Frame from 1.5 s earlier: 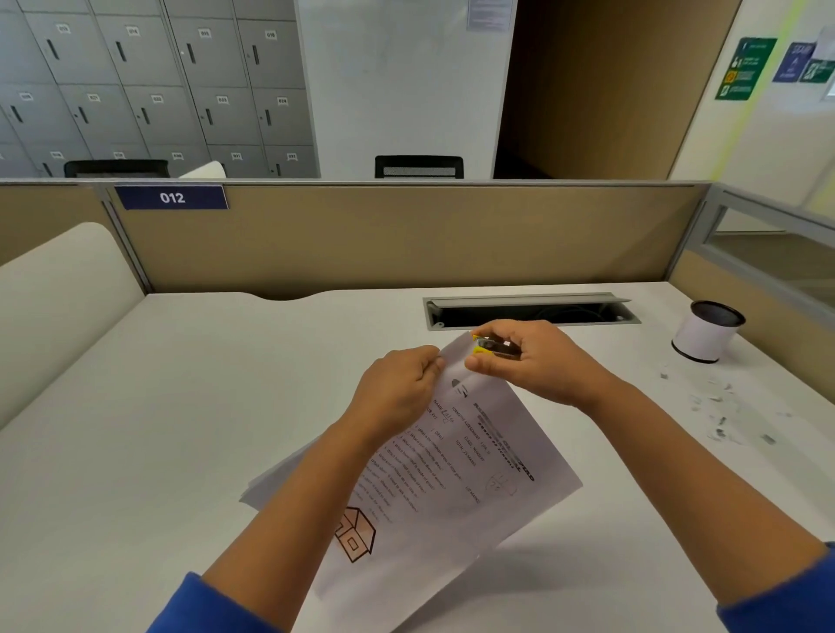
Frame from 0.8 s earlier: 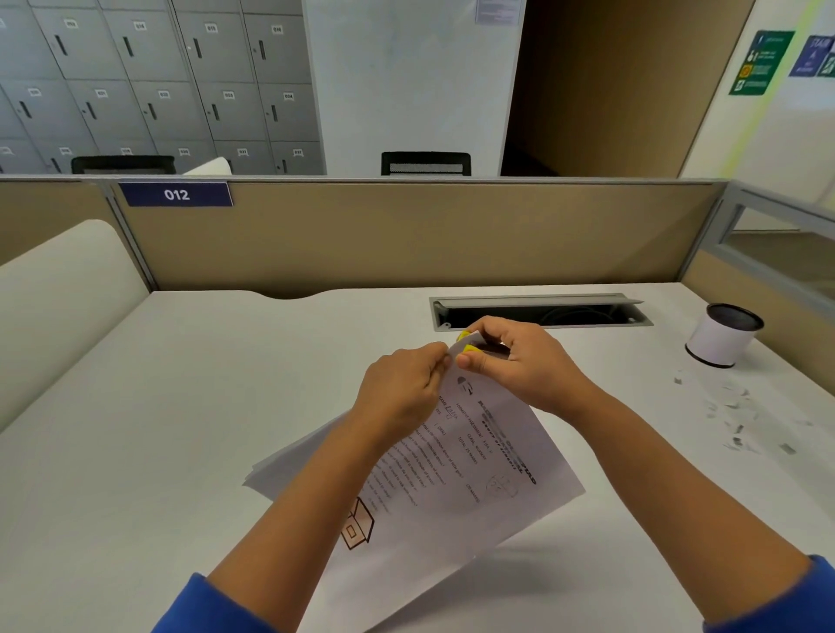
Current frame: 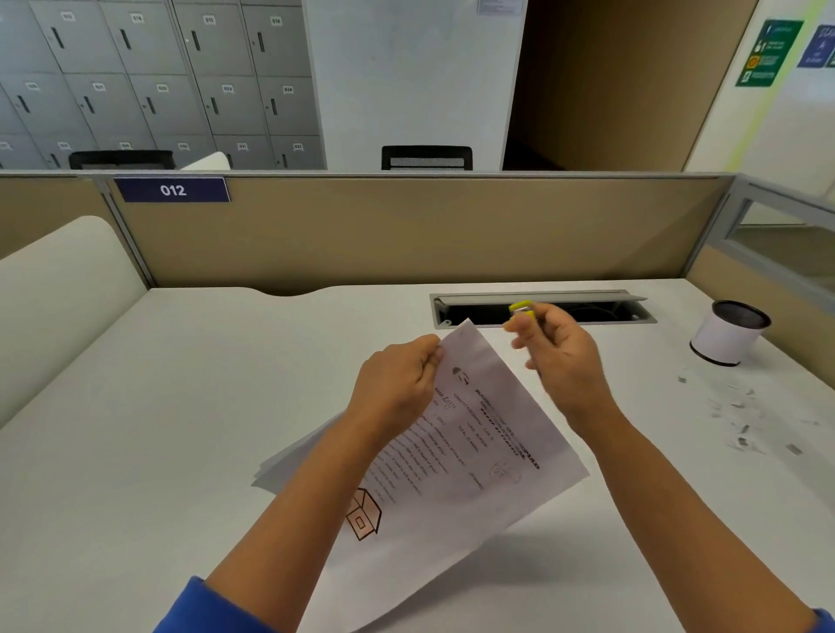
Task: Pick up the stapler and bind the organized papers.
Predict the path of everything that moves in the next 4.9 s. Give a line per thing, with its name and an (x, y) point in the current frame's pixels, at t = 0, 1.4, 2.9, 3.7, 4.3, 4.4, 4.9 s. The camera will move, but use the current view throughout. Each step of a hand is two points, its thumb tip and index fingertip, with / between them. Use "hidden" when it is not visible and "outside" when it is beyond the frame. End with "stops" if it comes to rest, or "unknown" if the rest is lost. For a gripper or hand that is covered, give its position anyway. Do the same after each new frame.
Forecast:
printed paper sheets with house drawing: (433, 470) (486, 434) (495, 465) (484, 394) (475, 363) (459, 356) (433, 376)
yellow and silver stapler: (528, 320) (559, 337) (558, 353) (557, 344) (563, 351) (591, 359) (559, 444)
left hand: (445, 343)/(439, 367) (449, 329)/(444, 288) (452, 316)/(439, 356) (530, 403)/(449, 341) (409, 396)/(434, 382) (394, 400)/(412, 374) (379, 415)/(387, 390)
right hand: (514, 311)/(511, 313) (510, 312)/(526, 331) (505, 322)/(515, 355) (513, 324)/(522, 341) (522, 321)/(519, 320) (558, 332)/(550, 336) (513, 419)/(537, 439)

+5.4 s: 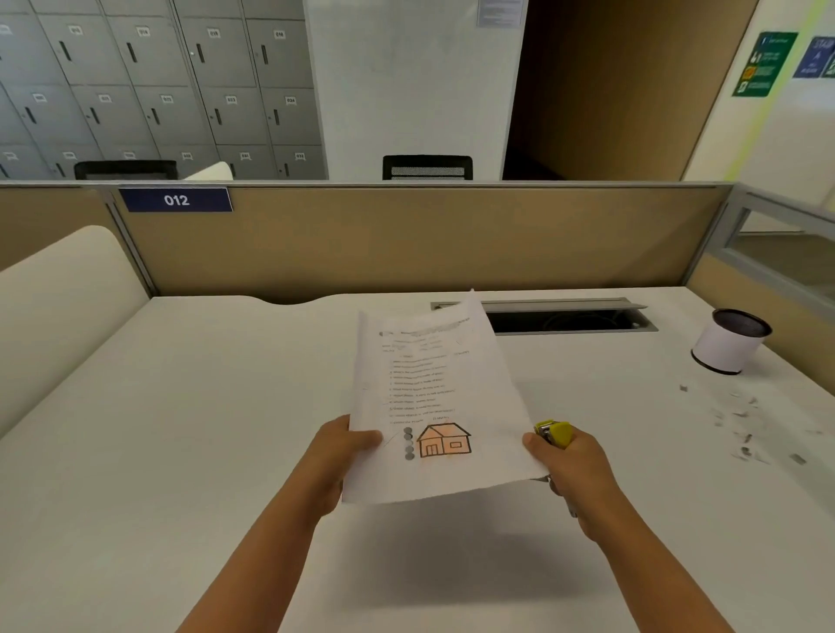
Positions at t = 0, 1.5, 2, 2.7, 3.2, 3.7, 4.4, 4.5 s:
printed paper sheets with house drawing: (433, 398) (373, 339) stops
yellow and silver stapler: (556, 448) (503, 397) (498, 399) (521, 429) (566, 429) (538, 373) (508, 370) (508, 371)
left hand: (378, 440)/(385, 422) (329, 389)/(333, 378) (331, 376)/(332, 369) (376, 395)/(374, 401) (431, 454)/(434, 459) (427, 447)/(430, 447) (424, 439)/(426, 434) (424, 439)/(426, 434)
right hand: (529, 435)/(543, 452) (476, 377)/(473, 384) (469, 382)/(466, 388) (488, 405)/(490, 416) (544, 416)/(551, 426) (534, 384)/(532, 364) (505, 378)/(500, 360) (506, 378)/(499, 361)

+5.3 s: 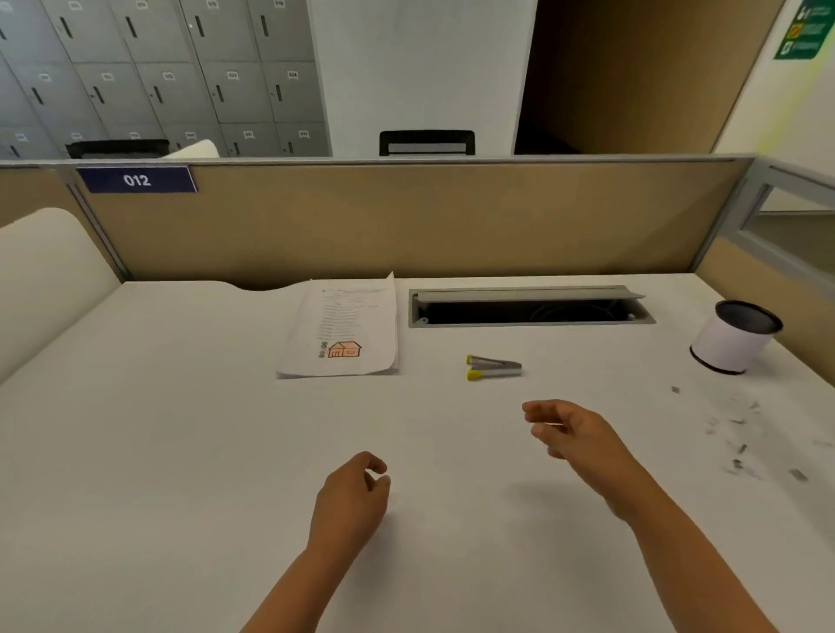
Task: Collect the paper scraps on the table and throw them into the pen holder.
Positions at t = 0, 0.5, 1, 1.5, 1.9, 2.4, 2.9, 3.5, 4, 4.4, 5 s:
left hand: (382, 476)/(387, 471) (471, 546)/(482, 540) (607, 603)/(615, 598) (789, 562)/(794, 558) (771, 494)/(765, 482) (732, 467)/(707, 438) (733, 461)/(733, 469) (727, 460)/(740, 457) (740, 464)/(738, 458) (731, 463)/(742, 468) (720, 430)/(727, 433)
right hand: (535, 425)/(520, 408) (594, 556)/(582, 532) outside outside outside outside outside (804, 473)/(792, 470) (832, 479)/(814, 469) (804, 473)/(795, 472) (766, 474)/(768, 480)

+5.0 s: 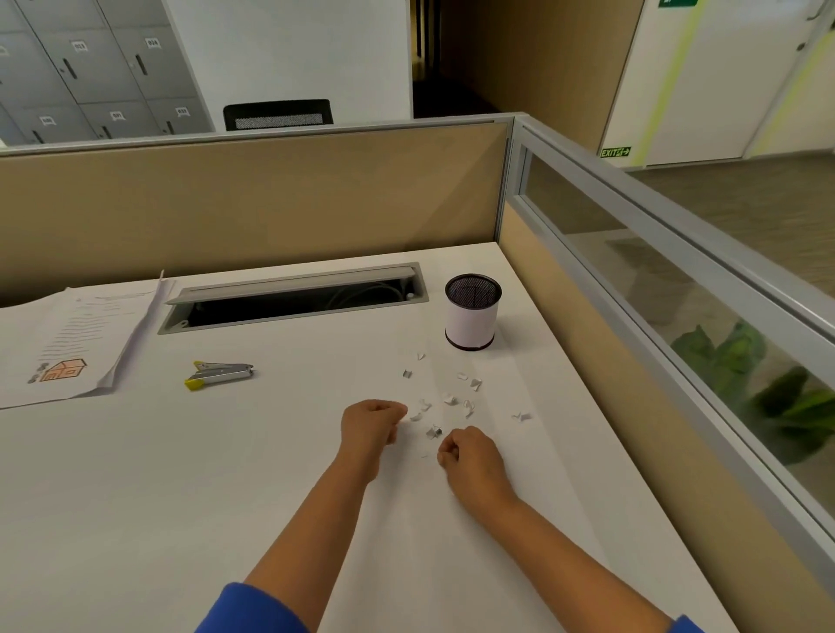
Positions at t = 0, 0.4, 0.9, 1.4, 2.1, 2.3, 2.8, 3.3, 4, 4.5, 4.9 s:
crumpled printed paper scrap: (433, 432) (433, 432) (436, 433) (480, 414) hidden hidden hidden hidden hidden hidden hidden
left hand: (405, 412)/(403, 416) (412, 416)/(415, 416) (398, 400)/(396, 392) (415, 418)/(418, 416) (419, 410)/(419, 407) (402, 402)/(401, 396) (422, 407)/(416, 399) (421, 408)/(422, 408) (408, 382)/(419, 373) (441, 310)/(452, 306) (477, 255)/(468, 260)
right hand: (449, 450)/(443, 457) (476, 426)/(470, 416) (430, 428)/(442, 420) (472, 399)/(470, 401) (462, 402)/(472, 403) (472, 403)/(474, 410) (475, 385)/(471, 383) (446, 393)/(455, 401) (475, 285)/(471, 286) (497, 276)/(483, 271) (508, 276)/(500, 267)

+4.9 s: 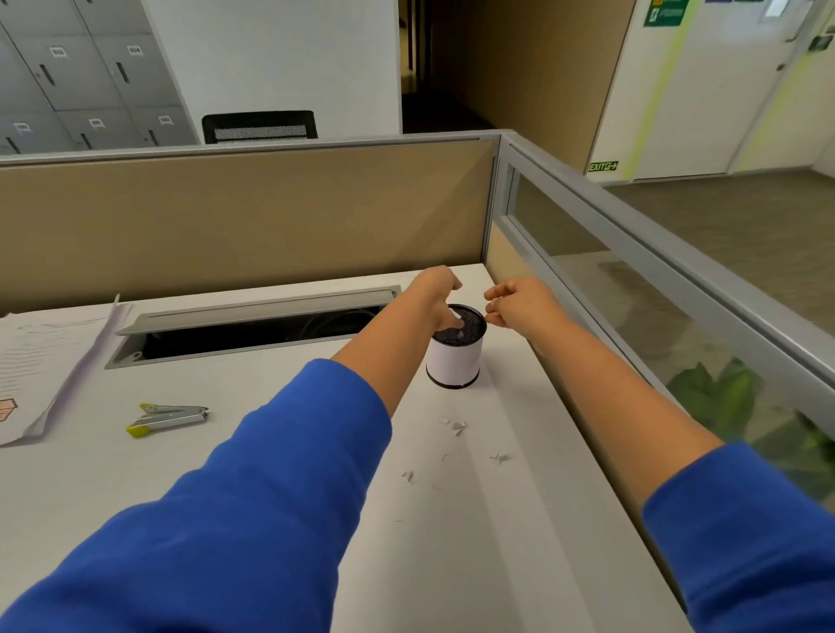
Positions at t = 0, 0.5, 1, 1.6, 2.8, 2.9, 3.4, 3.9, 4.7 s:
twisted white paper scrap: (501, 458) (501, 458) (500, 453) (483, 472) hidden hidden hidden hidden hidden
left hand: (459, 289)/(450, 292) (389, 371)/(401, 363) (401, 519)/(389, 476) (386, 504)/(389, 513) (362, 488)/(370, 488) (365, 487)/(369, 487) (366, 491)/(371, 479) stops
right hand: (495, 311)/(486, 302) (504, 380)/(500, 382) (491, 462)/(497, 444) (479, 457)/(474, 472) (474, 454)/(464, 444) (464, 457)/(451, 439) (425, 475)/(412, 471) (453, 450)/(447, 442) (448, 474)/(446, 476)

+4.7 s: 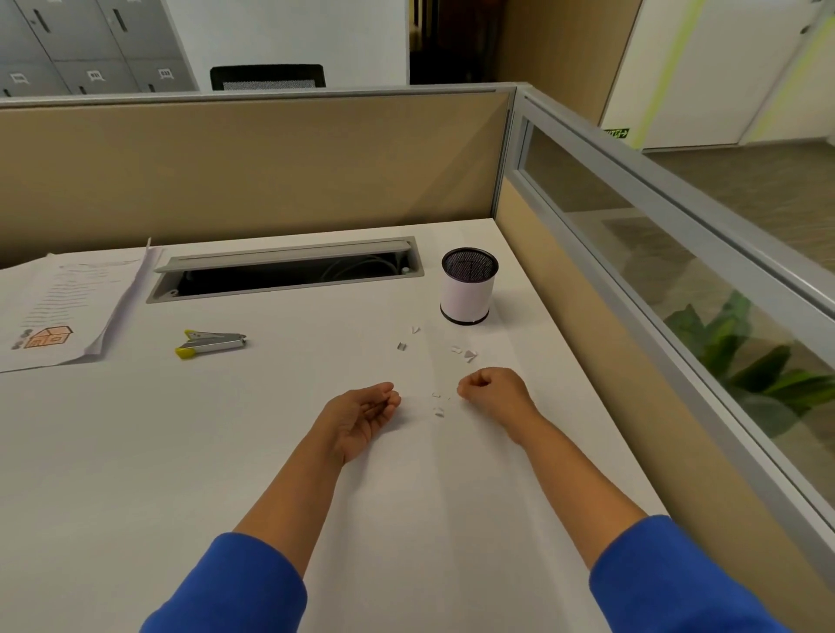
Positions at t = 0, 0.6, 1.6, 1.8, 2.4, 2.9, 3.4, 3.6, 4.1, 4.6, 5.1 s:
right hand: (462, 389)/(460, 392) (466, 402)/(458, 410) (452, 390)/(451, 392) (444, 392)/(449, 395) (446, 400)/(446, 395) (447, 393)/(450, 396) (450, 390)/(451, 396) (433, 395)/(443, 391) (435, 393)/(440, 398) (476, 359)/(468, 356) (452, 395)/(451, 404)

